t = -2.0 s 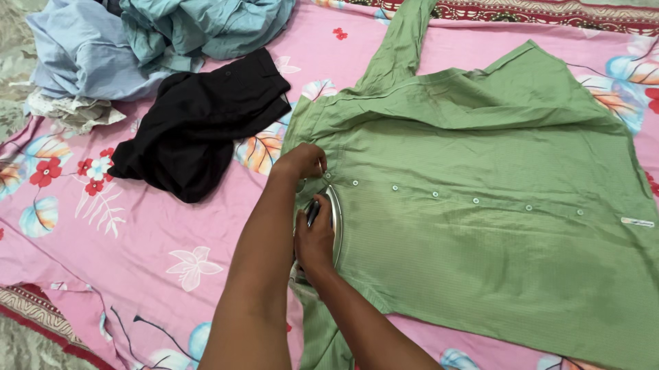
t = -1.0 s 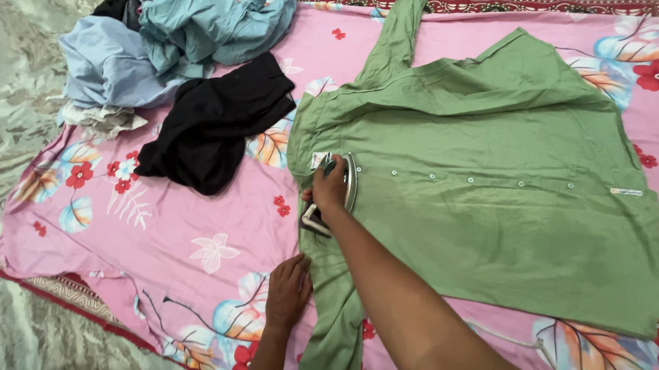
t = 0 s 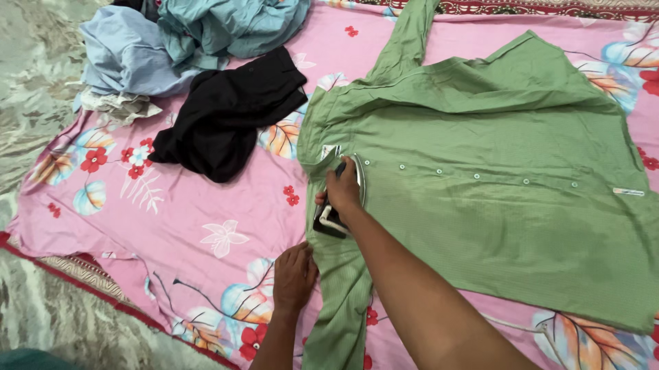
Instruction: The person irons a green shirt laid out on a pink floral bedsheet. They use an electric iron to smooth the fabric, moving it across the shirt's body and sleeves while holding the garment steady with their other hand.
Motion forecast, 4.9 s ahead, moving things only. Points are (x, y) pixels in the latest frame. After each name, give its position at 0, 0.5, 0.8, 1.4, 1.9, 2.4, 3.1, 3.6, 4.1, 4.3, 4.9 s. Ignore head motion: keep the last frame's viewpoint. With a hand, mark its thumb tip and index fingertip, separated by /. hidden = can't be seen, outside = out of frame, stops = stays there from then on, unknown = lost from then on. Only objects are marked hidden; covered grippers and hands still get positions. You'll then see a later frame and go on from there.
black and silver electric iron: (340, 198) (331, 216) (340, 197) (339, 219) (369, 203) (378, 185) (412, 221) (416, 198) (416, 192) (414, 191) (441, 239)
left hand: (311, 259)/(309, 249) (288, 264)/(289, 259) (305, 263)/(304, 245) (304, 264)/(306, 246) (332, 209)/(328, 187) (339, 206)/(331, 181) (356, 205)/(346, 180) (357, 205)/(345, 178) (362, 209)/(355, 182) (368, 215)/(359, 186) (370, 219)/(361, 188)
right hand: (329, 169)/(340, 158) (317, 194)/(328, 180) (326, 169)/(336, 159) (327, 192)/(343, 182) (359, 173)/(367, 161) (366, 161)/(372, 149) (405, 197)/(410, 182) (409, 168)/(412, 156) (408, 165)/(411, 153) (406, 164)/(408, 152) (427, 212)/(429, 199)

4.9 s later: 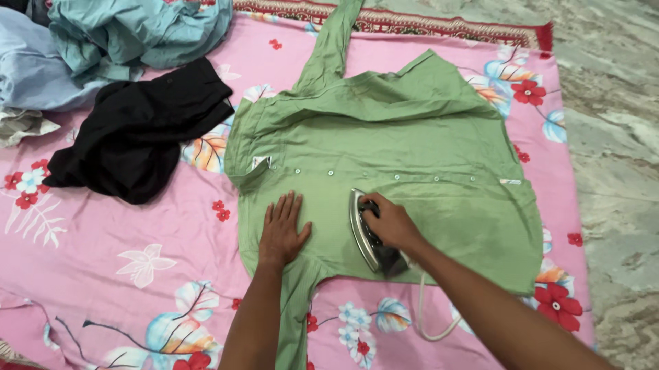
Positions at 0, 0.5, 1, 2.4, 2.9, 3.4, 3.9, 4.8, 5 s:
black and silver electric iron: (377, 234) (385, 214) (383, 200) (383, 198) (371, 229) (354, 198) (354, 199) (390, 206) (387, 200)
left hand: (309, 223)/(298, 194) (310, 223)/(299, 194) (321, 188)/(320, 176) (322, 215)/(303, 184) (315, 214)/(302, 185) stops
right hand: (364, 211)/(363, 199) (381, 183)/(379, 180) (380, 169)/(377, 167) (378, 168)/(376, 166) (361, 201)/(357, 198) (343, 168)/(342, 167) (341, 168)/(341, 165) (383, 174)/(382, 172) (380, 171)/(378, 171)

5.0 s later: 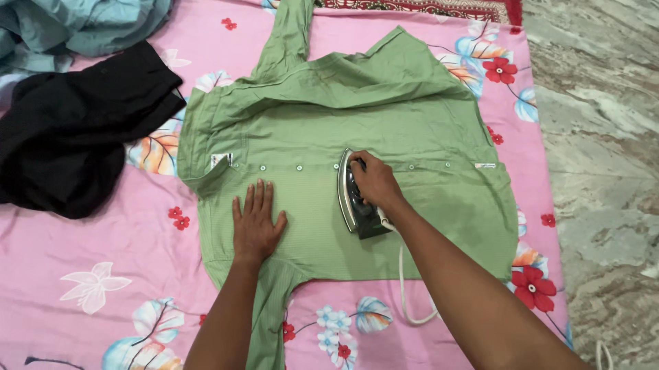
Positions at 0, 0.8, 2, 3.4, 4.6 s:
black and silver electric iron: (361, 196) (388, 235) (406, 224) (399, 182) (442, 187)
right hand: (352, 166)/(350, 165) (379, 214)/(379, 200) (398, 205)/(394, 191) (390, 156)/(389, 146) (438, 159)/(436, 148)

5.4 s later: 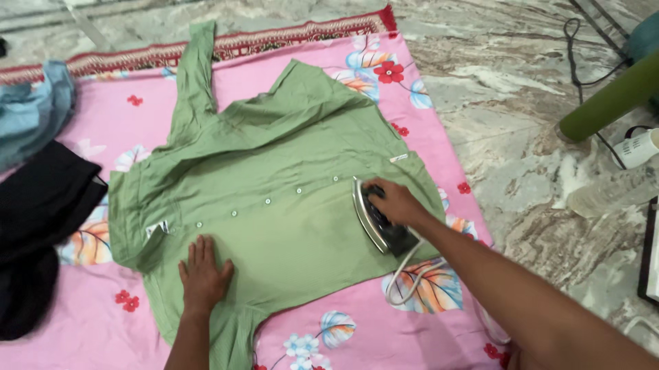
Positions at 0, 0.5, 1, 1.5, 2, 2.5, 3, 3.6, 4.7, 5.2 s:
black and silver electric iron: (382, 219) (396, 206) (389, 180) (405, 197) (425, 211) (421, 179) (445, 205) (382, 215) (406, 253) (385, 252)
left hand: (228, 262)/(207, 238) (243, 271)/(222, 238) (241, 266)/(216, 237) (240, 266)/(214, 238) (242, 266)/(216, 238) (241, 265)/(216, 237) (239, 287)/(211, 261) (241, 303)/(211, 277) (239, 303)/(210, 277) (255, 337)/(256, 321)
right hand: (371, 198)/(366, 187) (385, 181)/(383, 171) (377, 156)/(374, 148) (395, 177)/(391, 166) (417, 188)/(413, 179) (413, 154)/(409, 147) (436, 191)/(427, 179) (376, 220)/(383, 203) (407, 266)/(413, 249) (367, 257)/(385, 242)

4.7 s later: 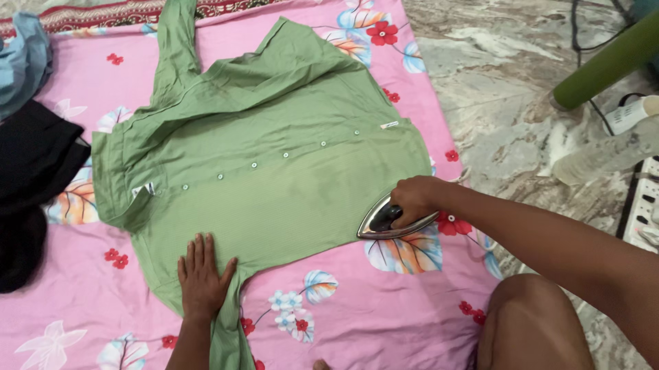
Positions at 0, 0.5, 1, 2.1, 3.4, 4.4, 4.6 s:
black and silver electric iron: (398, 217) (378, 216) (354, 233) (353, 202) (247, 249) (255, 241) (223, 247)
left hand: (234, 260)/(206, 235) (248, 292)/(250, 277) (235, 303)/(238, 296) (234, 261)/(214, 236) (243, 293)/(241, 293) (150, 298)/(156, 309) (148, 299)/(157, 308)
right hand: (398, 229)/(406, 214) (359, 220)/(379, 207) (338, 242)/(357, 228) (334, 203)/(354, 193) (215, 251)/(239, 237) (228, 250)/(250, 232) (194, 259)/(214, 237)

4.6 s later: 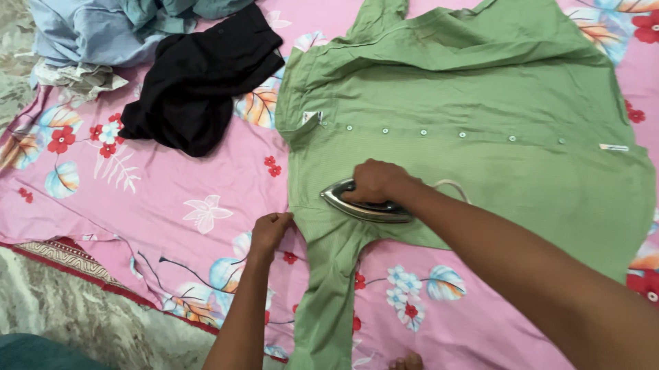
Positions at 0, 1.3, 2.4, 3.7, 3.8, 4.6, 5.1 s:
black and silver electric iron: (369, 201) (429, 195) (501, 184) (597, 175) (600, 171) (647, 182) outside
left hand: (290, 215)/(292, 225) (372, 180)/(361, 149) (371, 178)/(360, 147) (371, 181)/(361, 149) (372, 180)/(361, 149) (373, 179)/(364, 149) (376, 186)/(361, 155)
right hand: (343, 201)/(363, 189) (434, 157)/(437, 161) (524, 141)/(521, 147) (615, 123)/(612, 127) (613, 124)/(609, 127) outside/(658, 137) outside

